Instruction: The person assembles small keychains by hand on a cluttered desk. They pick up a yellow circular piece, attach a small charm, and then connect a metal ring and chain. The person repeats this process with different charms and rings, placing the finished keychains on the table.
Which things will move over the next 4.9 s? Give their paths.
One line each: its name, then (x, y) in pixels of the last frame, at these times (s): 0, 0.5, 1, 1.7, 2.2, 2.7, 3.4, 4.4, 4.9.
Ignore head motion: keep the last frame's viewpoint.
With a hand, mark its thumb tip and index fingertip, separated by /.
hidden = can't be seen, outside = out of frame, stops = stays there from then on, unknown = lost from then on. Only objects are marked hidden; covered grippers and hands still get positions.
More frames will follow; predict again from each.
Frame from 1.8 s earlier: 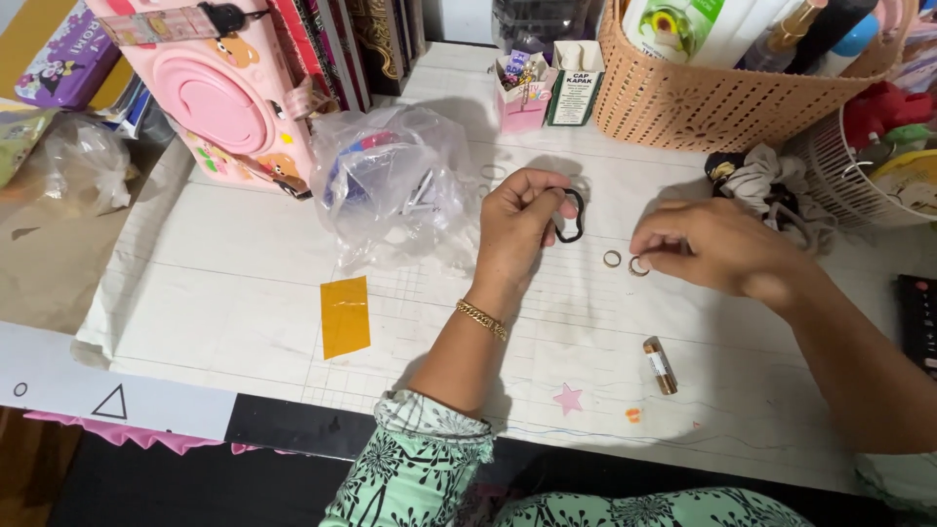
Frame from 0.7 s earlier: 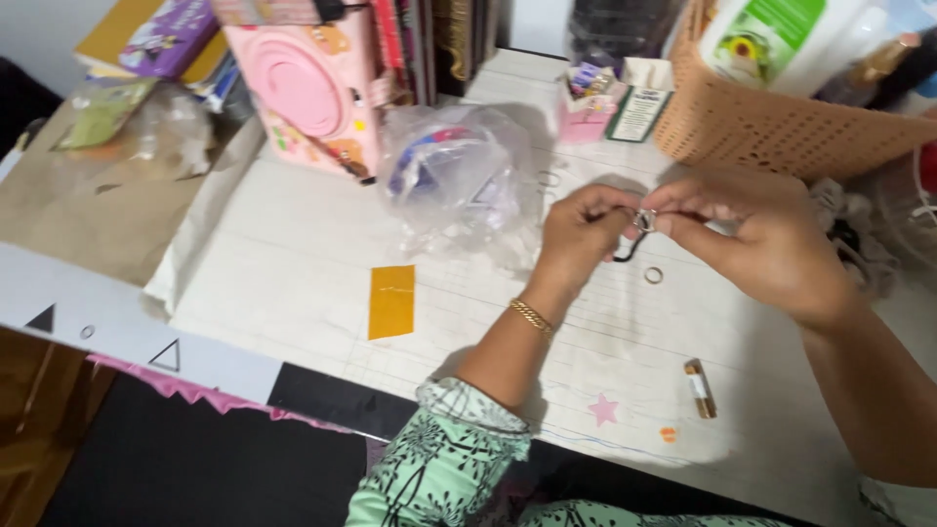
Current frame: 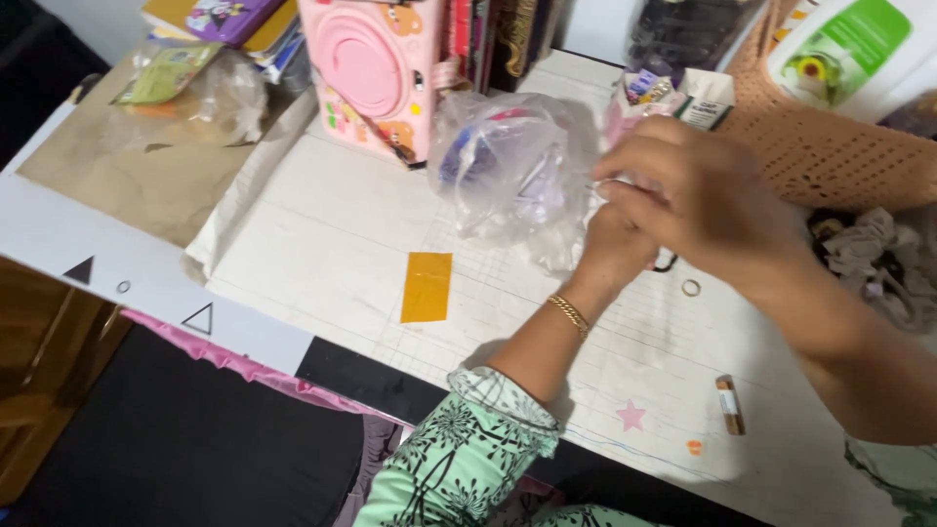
black hair tie: (665, 259) (670, 247) (679, 261) (689, 259) (684, 258) (682, 257) (681, 256) (693, 269) (682, 260)
small metal ring: (691, 287) (690, 285) (717, 266) (722, 259) (721, 256) (718, 255) (721, 251) (601, 210) (537, 188)
left hand: (655, 214)/(664, 194) (666, 224)/(685, 210) (682, 241)/(699, 231) (724, 264)/(734, 245) (715, 263)/(729, 246) (714, 262)/(730, 243) (710, 259)/(726, 232) (689, 254)/(705, 213) (679, 209)/(676, 216)
right hand: (608, 190)/(602, 177) (690, 295)/(682, 270) (722, 271)/(722, 251) (732, 256)/(735, 240) (744, 258)/(737, 242) (739, 267)/(734, 242) (735, 271)/(751, 225) (650, 258)/(642, 240) (647, 164)/(625, 153)

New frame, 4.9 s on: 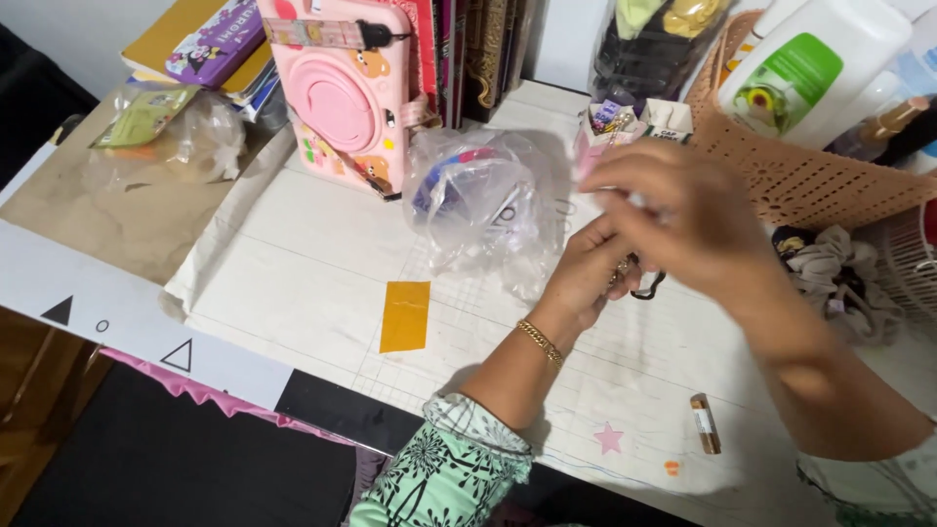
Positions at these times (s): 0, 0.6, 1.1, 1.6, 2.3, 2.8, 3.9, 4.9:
black hair tie: (649, 283) (682, 249) (691, 244) (697, 243) hidden hidden hidden hidden
metal keychain charm: (622, 271) hidden hidden hidden (662, 291) (668, 304) (705, 277) (804, 273)
left hand: (644, 233)/(641, 240) (655, 266)/(659, 233) (656, 237)/(655, 240) (654, 255)/(654, 249) (659, 250)/(680, 233) (627, 219)/(687, 230) (692, 292)/(698, 277) (673, 275)/(676, 270)
right hand: (603, 196)/(584, 186) (706, 237)/(704, 226) (713, 243)/(712, 216) (735, 216)/(724, 203) outside (674, 292)/(662, 270) (720, 283)/(712, 263) (820, 273)/(825, 252)

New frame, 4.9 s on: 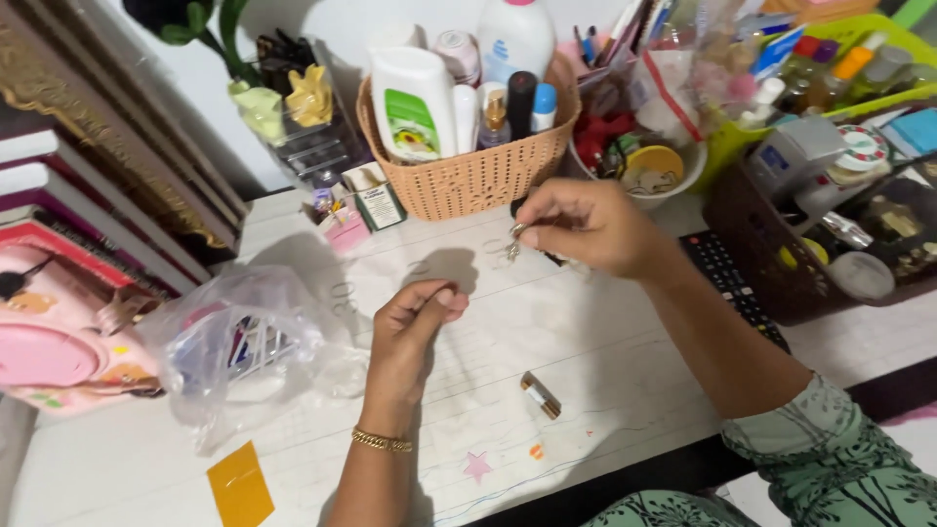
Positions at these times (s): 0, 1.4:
metal keychain charm: (514, 243) (327, 177)
right hand: (522, 237)/(515, 220) (329, 162)/(327, 155)

